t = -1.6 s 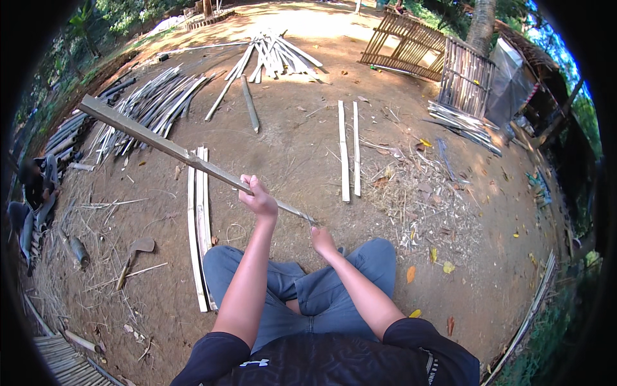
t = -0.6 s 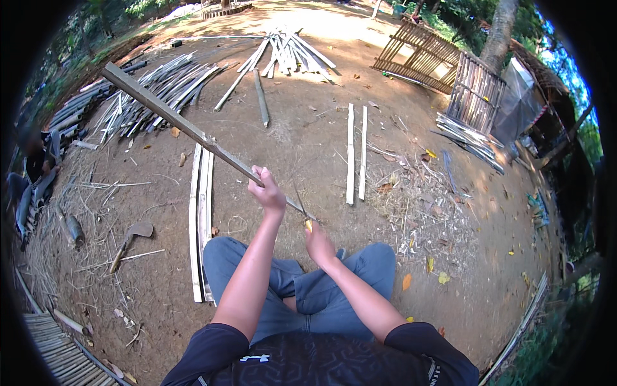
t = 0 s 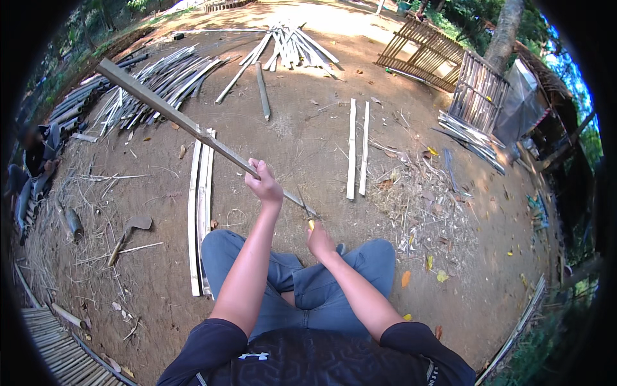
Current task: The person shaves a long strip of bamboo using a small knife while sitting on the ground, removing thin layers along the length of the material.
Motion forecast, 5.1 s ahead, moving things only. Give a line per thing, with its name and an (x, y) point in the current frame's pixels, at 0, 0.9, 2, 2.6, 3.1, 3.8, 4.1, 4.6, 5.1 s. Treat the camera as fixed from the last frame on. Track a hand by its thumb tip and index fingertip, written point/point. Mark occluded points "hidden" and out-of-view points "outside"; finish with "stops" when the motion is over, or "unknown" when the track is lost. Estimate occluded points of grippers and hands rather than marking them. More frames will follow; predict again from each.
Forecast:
long bamboo strip: (239, 161) (231, 164) (237, 160) (225, 171) (235, 169) (234, 171) (230, 170) (233, 170) (229, 177)
small yellow-handled knife: (308, 214) (306, 212) (312, 223) (306, 221) (309, 219) (318, 201) (306, 215) (320, 199) (312, 211)
left hand: (260, 161)/(261, 172) (249, 163)/(251, 175) (251, 161)/(256, 172) (240, 166)/(246, 174) (248, 166)/(251, 178) (250, 168)/(253, 179) (246, 165)/(250, 176) (249, 167)/(252, 178) (246, 171)/(247, 181)
right hand: (308, 227)/(315, 222) (307, 222)/(315, 219) (313, 230)/(322, 230) (308, 227)/(312, 233) (309, 226)/(317, 225) (314, 214)/(320, 214) (309, 224)/(314, 228) (313, 213)/(319, 214) (313, 218)/(311, 225)

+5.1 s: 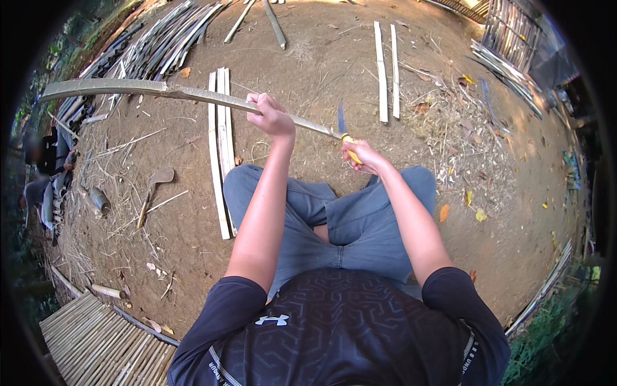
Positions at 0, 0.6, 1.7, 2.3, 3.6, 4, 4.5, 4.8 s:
long bamboo strip: (241, 104) (242, 100) (246, 106) (245, 101) (246, 103) (241, 103) (237, 102) (229, 108)
small yellow-handled knife: (344, 134) (339, 144) (353, 126) (338, 146) (336, 143) (334, 143) (337, 143) (327, 144)
left hand: (260, 94)/(263, 105) (263, 92)/(265, 104) (269, 95)/(271, 107) (267, 91)/(268, 103) (270, 92)/(269, 103) (259, 94)/(258, 103) (254, 94)/(255, 104) (244, 96)/(247, 105)
right hand: (345, 142)/(344, 150) (338, 155)/(343, 158) (351, 135)/(352, 140) (336, 156)/(341, 160) (340, 149)/(345, 154) (336, 148)/(343, 153) (333, 150)/(341, 153) (327, 150)/(336, 153)

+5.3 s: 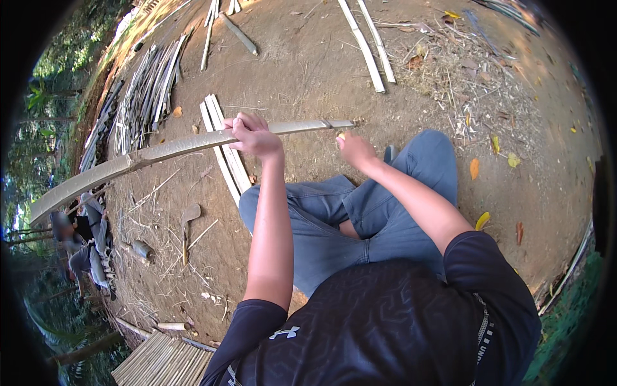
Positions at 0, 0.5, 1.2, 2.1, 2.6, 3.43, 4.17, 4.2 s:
long bamboo strip: (220, 138) (217, 140) (206, 141) (206, 150) (206, 154) (207, 146) (176, 160) (178, 161)
small yellow-handled knife: (336, 133) (334, 138) (332, 137) (346, 135) (337, 138) (350, 134) (345, 142) (343, 143)
left hand: (236, 118)/(238, 126) (231, 117)/(233, 124) (210, 130)/(218, 138) (208, 140)/(217, 149) (210, 139)/(220, 147) (217, 129)/(224, 136) (186, 143)/(194, 153) (187, 143)/(194, 152)

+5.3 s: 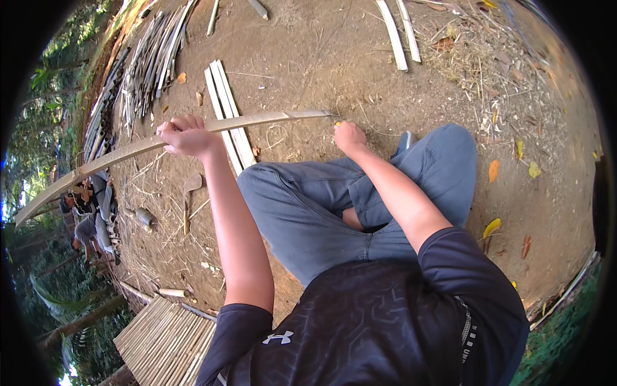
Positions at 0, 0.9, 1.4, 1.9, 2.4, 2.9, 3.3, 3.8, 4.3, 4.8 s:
long bamboo strip: (158, 142) (162, 152) (159, 155) (157, 151) (159, 153) (164, 155) (165, 156) (169, 131) (193, 84) (193, 79)
small yellow-handled knife: (335, 123) (298, 113) (286, 119) (281, 117) (294, 119) (302, 123) (298, 114) (305, 113) (313, 111) (302, 82)
left hand: (168, 123)/(176, 136) (173, 132)/(179, 140) (168, 138)/(174, 146) (165, 136)/(174, 143) (169, 138)/(177, 147) (173, 142)/(181, 150) (175, 134)/(182, 144) (180, 112)/(187, 124) (209, 73)/(219, 88) (205, 69)/(213, 82)
right hand: (335, 127)/(341, 130) (308, 118)/(315, 120) (296, 125)/(302, 125) (293, 126)/(301, 123) (298, 125)/(307, 122) (302, 125)/(311, 124) (306, 123)/(316, 122) (309, 119)/(322, 116) (320, 113)/(332, 118) (312, 99)/(322, 108)

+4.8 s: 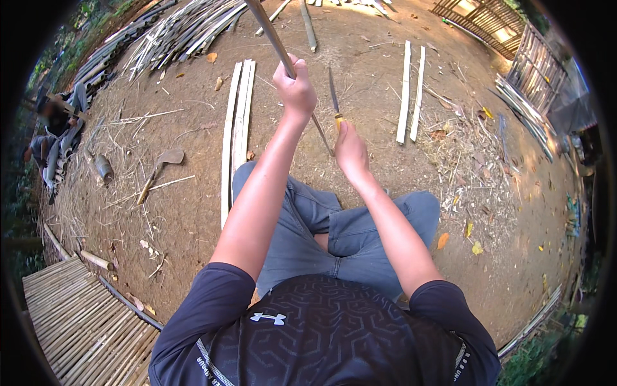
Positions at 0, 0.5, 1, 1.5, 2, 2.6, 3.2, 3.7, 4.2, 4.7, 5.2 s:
long bamboo strip: (286, 60) (283, 60) (266, 61) (276, 66) (274, 66) (263, 58) (240, 66) (252, 54) (233, 58) (253, 55) (250, 66)
small yellow-handled knife: (338, 115) (331, 144) (331, 145) (347, 152) (337, 143) (330, 141) (321, 140) (335, 148) (329, 149) (338, 155) (341, 155)
left hand: (301, 60)/(299, 74) (298, 61)/(296, 76) (286, 60)/(285, 74) (297, 66)/(294, 82) (303, 69)/(292, 80) (288, 60)/(280, 70) (259, 60)/(255, 69) (269, 54)/(264, 63) (256, 57)/(251, 68) (271, 54)/(265, 64) (272, 64)/(265, 74)
right hand: (341, 131)/(340, 142) (337, 142)/(339, 149) (336, 148)/(338, 156) (348, 153)/(348, 163) (342, 145)/(344, 155) (330, 147)/(331, 154) (326, 144)/(328, 152) (330, 155)/(331, 163) (333, 152)/(335, 157) (336, 158)/(339, 165) (342, 158)/(344, 166)

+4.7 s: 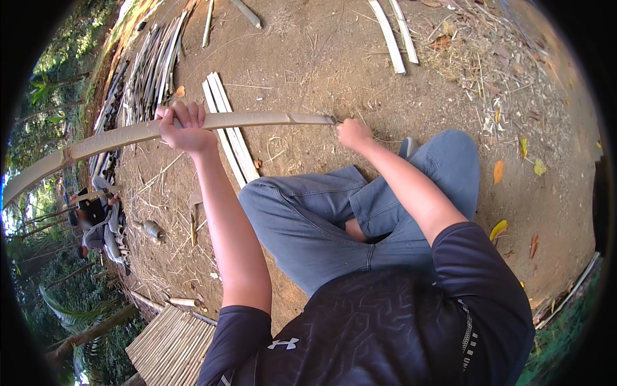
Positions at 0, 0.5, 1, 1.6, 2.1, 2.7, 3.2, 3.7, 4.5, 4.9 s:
long bamboo strip: (154, 129) (158, 142) (162, 146) (161, 147) (153, 145) (155, 141) (153, 152) (155, 154) (152, 150) (152, 145)
small yellow-handled knife: (337, 123) (337, 123) (312, 126) (315, 126) (320, 125) (344, 124) (307, 136) (306, 133) (321, 127) (330, 128)
left hand: (168, 113)/(172, 124) (173, 123)/(177, 135) (174, 128)/(179, 139) (173, 123)/(176, 136) (165, 125)/(171, 136) (166, 123)/(172, 134) (164, 136)/(172, 146) (168, 137)/(174, 148) (163, 134)/(171, 144) (161, 131)/(169, 142)
right hand: (336, 128)/(344, 132) (340, 127)/(348, 132) (316, 128)/(325, 135) (319, 128)/(328, 134) (331, 130)/(338, 135) (343, 129)/(351, 132) (309, 145)/(319, 149) (307, 139)/(315, 147) (317, 136)/(324, 141) (326, 139)/(332, 143)

